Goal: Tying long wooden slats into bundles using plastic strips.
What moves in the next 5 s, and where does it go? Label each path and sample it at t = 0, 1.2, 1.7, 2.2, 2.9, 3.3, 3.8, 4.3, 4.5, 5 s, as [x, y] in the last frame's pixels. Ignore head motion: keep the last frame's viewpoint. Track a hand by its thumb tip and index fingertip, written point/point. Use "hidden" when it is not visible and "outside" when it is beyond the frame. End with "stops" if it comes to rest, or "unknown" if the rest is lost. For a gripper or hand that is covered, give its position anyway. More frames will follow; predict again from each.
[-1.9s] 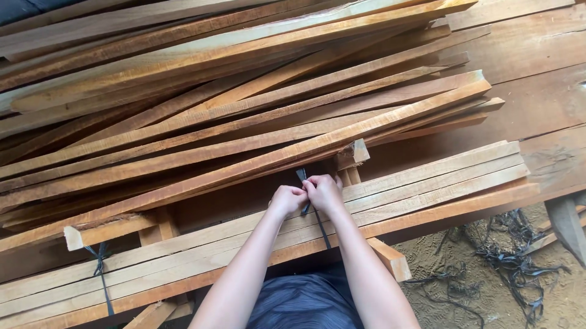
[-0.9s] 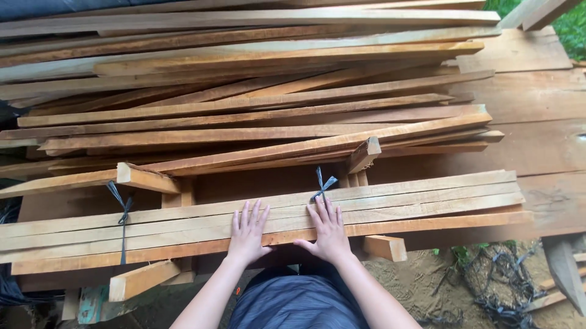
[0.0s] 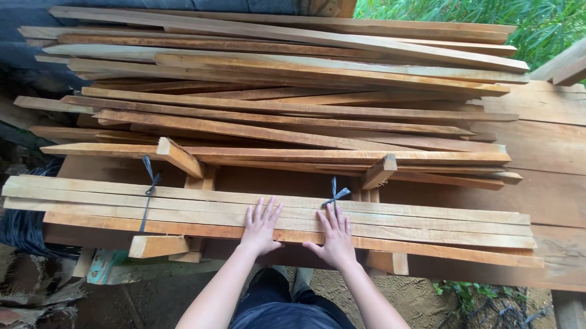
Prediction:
tied bundle of wooden slats: [270, 222] [261, 216] [257, 220] [258, 221] [260, 216] [261, 234] [253, 229] [281, 233] stops
left hand: [280, 247]/[280, 204] [232, 232]/[239, 249] [220, 217]/[232, 225] [224, 219]/[237, 226] [237, 242]/[244, 233] [241, 244]/[251, 238] [281, 241]/[280, 254] [355, 220]/[350, 226] stops
right hand: [302, 246]/[318, 211] [257, 200]/[279, 200] [247, 203]/[266, 208] [249, 202]/[271, 206] [250, 214]/[277, 196] [259, 240]/[271, 214] [273, 228]/[270, 216] [349, 243]/[337, 236] [361, 223]/[342, 221] [363, 223]/[343, 220]

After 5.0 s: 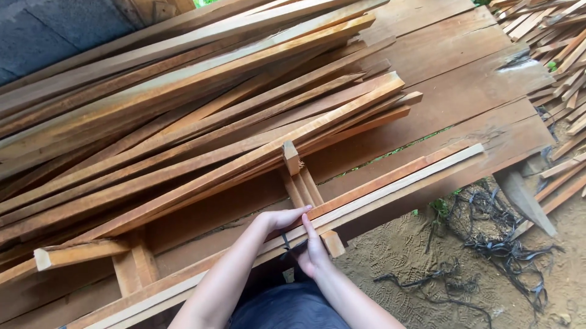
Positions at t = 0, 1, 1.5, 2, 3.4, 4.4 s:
tied bundle of wooden slats: [243, 260] [234, 265] [229, 265] [188, 296] [186, 308] [218, 281]
left hand: [307, 206]/[304, 215] [301, 210]/[295, 221] [261, 228]/[265, 235] [180, 310]/[189, 300] [145, 319]/[176, 306] [150, 315]/[176, 305]
right hand: [307, 217]/[292, 218] [310, 222]/[291, 222] [309, 242]/[283, 251] [175, 314]/[177, 306] [140, 325]/[168, 305] [220, 255]/[247, 252]

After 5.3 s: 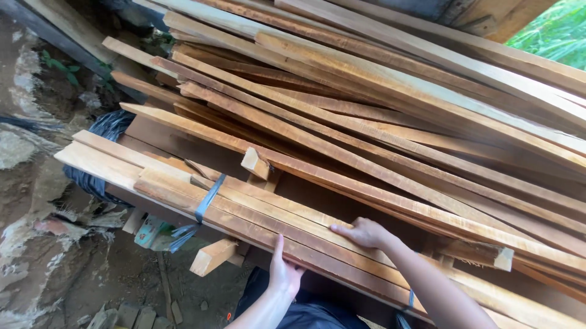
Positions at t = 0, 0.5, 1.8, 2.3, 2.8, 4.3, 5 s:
tied bundle of wooden slats: [320, 247] [329, 232] [347, 235] [348, 234] [351, 237] [321, 228] [318, 231]
left hand: [278, 237]/[285, 240] [275, 215]/[290, 219] [382, 242]/[373, 221] [372, 262]/[377, 217] [347, 265]/[381, 228] [276, 201]/[283, 224] [270, 210]/[279, 223]
right hand: [332, 228]/[355, 241] [333, 216]/[357, 218] [416, 275]/[389, 264] [415, 273]/[391, 262] [418, 272]/[396, 261] [327, 211]/[340, 218] [324, 215]/[338, 217]

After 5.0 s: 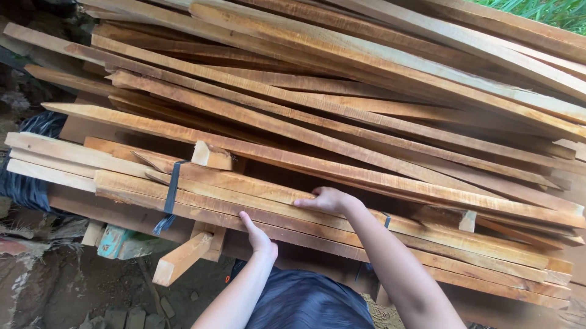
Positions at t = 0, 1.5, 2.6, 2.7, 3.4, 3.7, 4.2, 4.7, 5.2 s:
tied bundle of wooden slats: [293, 219] [312, 265] [353, 271] [352, 270] [336, 269] [315, 252] [310, 260] [308, 261] [289, 243]
left hand: [239, 208]/[252, 217] [348, 268]/[349, 274] [430, 269]/[401, 260] [426, 269]/[401, 260] [327, 271]/[328, 241] [295, 264]/[308, 228] [294, 263]/[304, 237] [301, 276]/[302, 265] [283, 254]/[280, 259]
right hand: [297, 203]/[313, 201] [310, 280]/[319, 261] [447, 290]/[407, 263] [449, 290]/[408, 264] [344, 298]/[366, 268] [312, 276]/[323, 236] [312, 279]/[323, 244] [308, 226]/[317, 236] [303, 224]/[309, 234]

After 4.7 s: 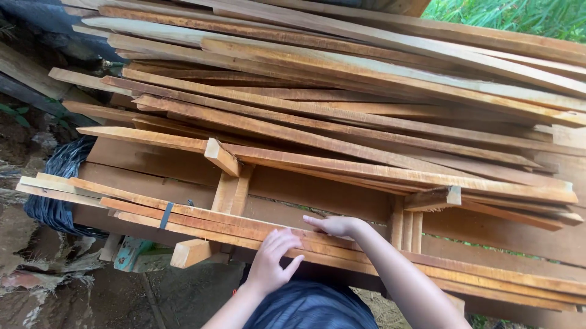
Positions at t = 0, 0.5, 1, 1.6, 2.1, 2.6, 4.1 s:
tied bundle of wooden slats: [307, 247] [291, 241] [293, 227] [304, 212] [306, 211] [316, 206] [320, 202]
left hand: [301, 257]/[301, 247] [287, 251]/[285, 260] [288, 225]/[296, 232] [284, 218]/[288, 224] [281, 211]/[293, 218] [348, 205]/[340, 214] [372, 210]/[338, 200]
right hand: [307, 218]/[317, 233] [304, 223]/[311, 236] [306, 207]/[321, 224] [308, 192]/[331, 208] [308, 194]/[331, 197] [358, 252]/[351, 268] [406, 233]/[387, 231]

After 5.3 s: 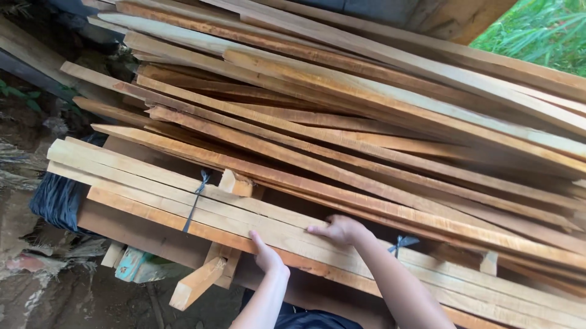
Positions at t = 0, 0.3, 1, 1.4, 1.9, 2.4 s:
tied bundle of wooden slats: [311, 245] [304, 240] [307, 238] [310, 244] [319, 256] [378, 312]
left hand: [252, 229]/[265, 240] [249, 228]/[261, 237] [248, 238]/[265, 235] [248, 246]/[260, 242] [250, 257]/[263, 251] [279, 313]/[304, 282]
right hand: [309, 230]/[329, 227] [306, 226]/[327, 221] [341, 233]/[353, 227] [340, 241]/[354, 238] [352, 250]/[370, 243] [438, 303]/[471, 302]

